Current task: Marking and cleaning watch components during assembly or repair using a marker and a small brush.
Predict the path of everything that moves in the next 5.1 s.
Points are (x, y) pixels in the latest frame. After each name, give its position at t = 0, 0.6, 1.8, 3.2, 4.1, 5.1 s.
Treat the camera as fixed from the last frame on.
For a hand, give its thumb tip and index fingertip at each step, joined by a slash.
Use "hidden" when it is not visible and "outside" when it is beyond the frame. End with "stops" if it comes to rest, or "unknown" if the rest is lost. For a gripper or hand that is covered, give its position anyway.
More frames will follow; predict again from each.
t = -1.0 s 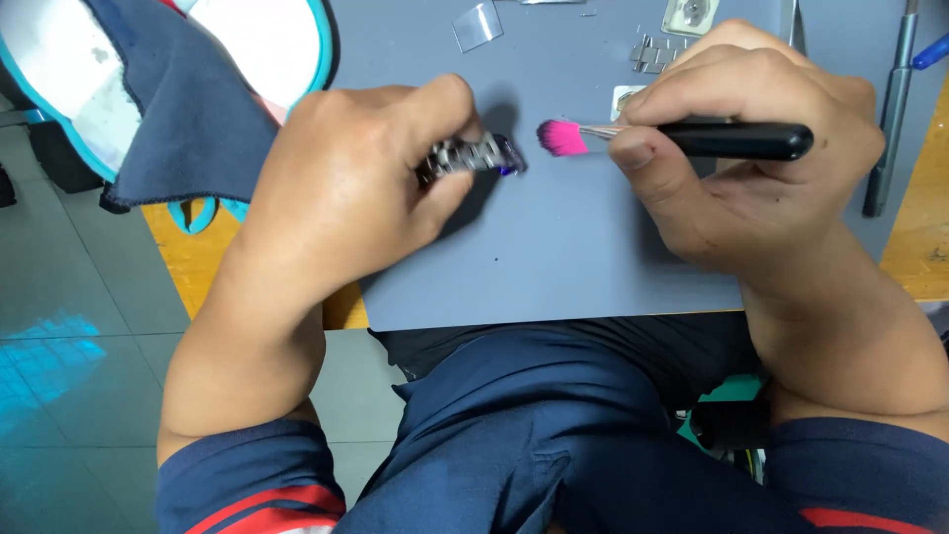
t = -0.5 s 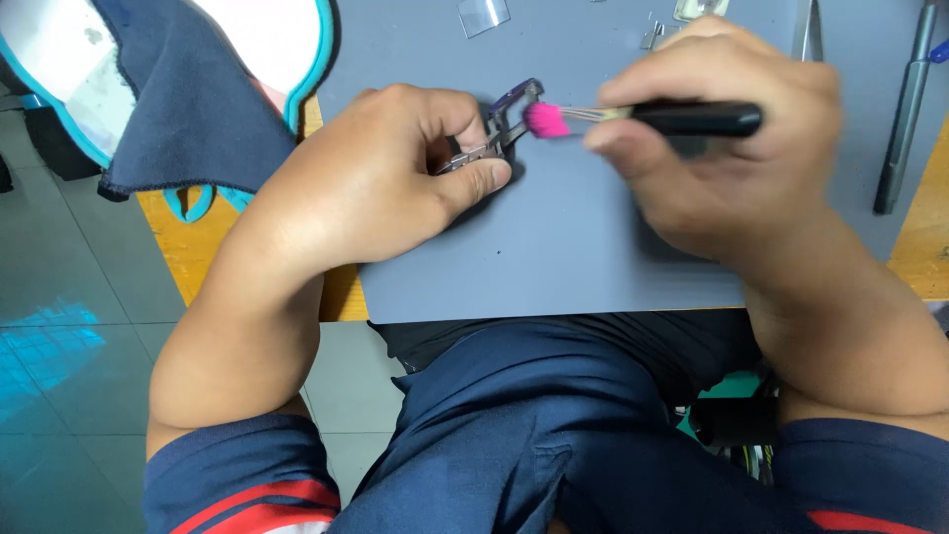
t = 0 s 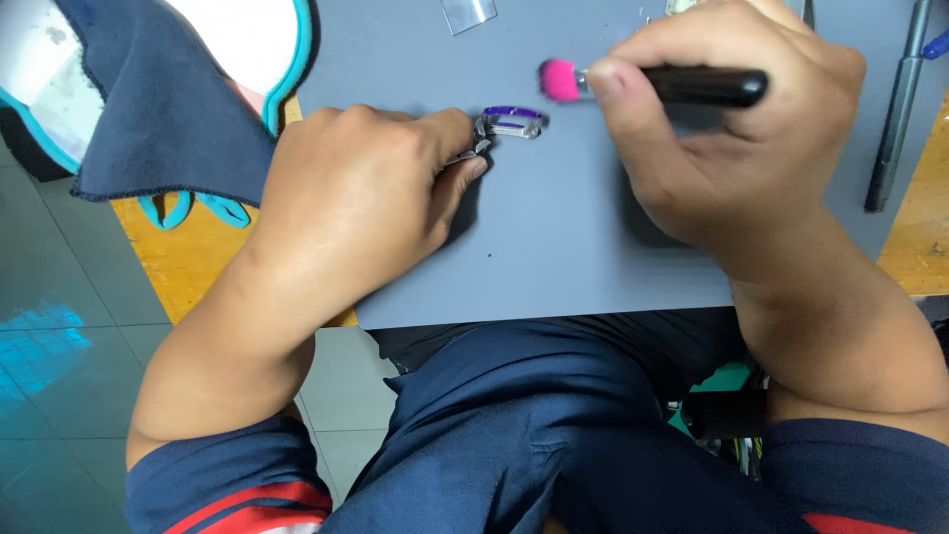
black-handled brush with pink bristles: (655, 85) (663, 89) (655, 127) (666, 118) (818, 134) (662, 133)
purple watch case with metal band: (497, 126) (504, 130) (511, 128) (507, 119) (463, 5) (540, 144)
left hand: (469, 165)/(433, 168) (467, 158)/(428, 169) (468, 158)/(426, 165) (483, 131)/(493, 119) (480, 70)/(435, 37) (529, 143)/(519, 126)
right hand: (603, 50)/(610, 77) (613, 49)/(629, 96) (598, 115)/(623, 116) (612, 97)/(620, 113) (816, 90)/(751, 118) (559, 190)/(563, 138)

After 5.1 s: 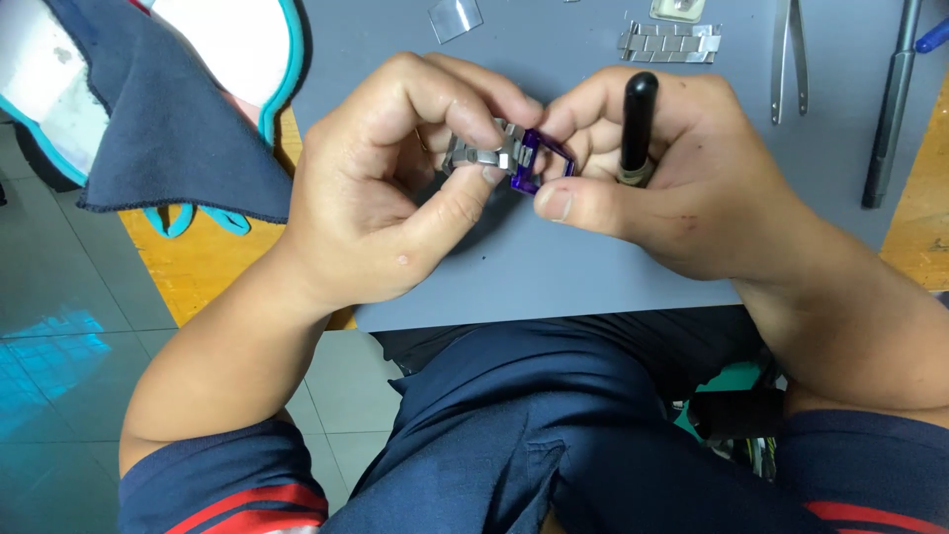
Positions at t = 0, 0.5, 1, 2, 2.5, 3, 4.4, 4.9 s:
black-handled brush with pink bristles: (636, 141) (636, 147) (662, 145) (741, 98) (702, 161) (702, 169) (744, 138) hidden
purple watch case with metal band: (515, 156) (520, 168) (515, 161) (521, 160) (531, 133) (536, 127) (531, 226) (518, 212)
left hand: (499, 156)/(488, 141) (526, 219)/(528, 136) (526, 203)/(506, 130) (528, 184)/(517, 176) (536, 154)/(517, 145) (520, 171)/(548, 120) (528, 254)/(541, 236) (498, 221)/(508, 198)
right hand: (538, 199)/(541, 148) (538, 208)/(544, 153) (561, 183)/(556, 114) (784, 56)/(692, 52) (631, 191)/(657, 133) (622, 189)/(654, 124) (805, 104)/(851, 37) unknown

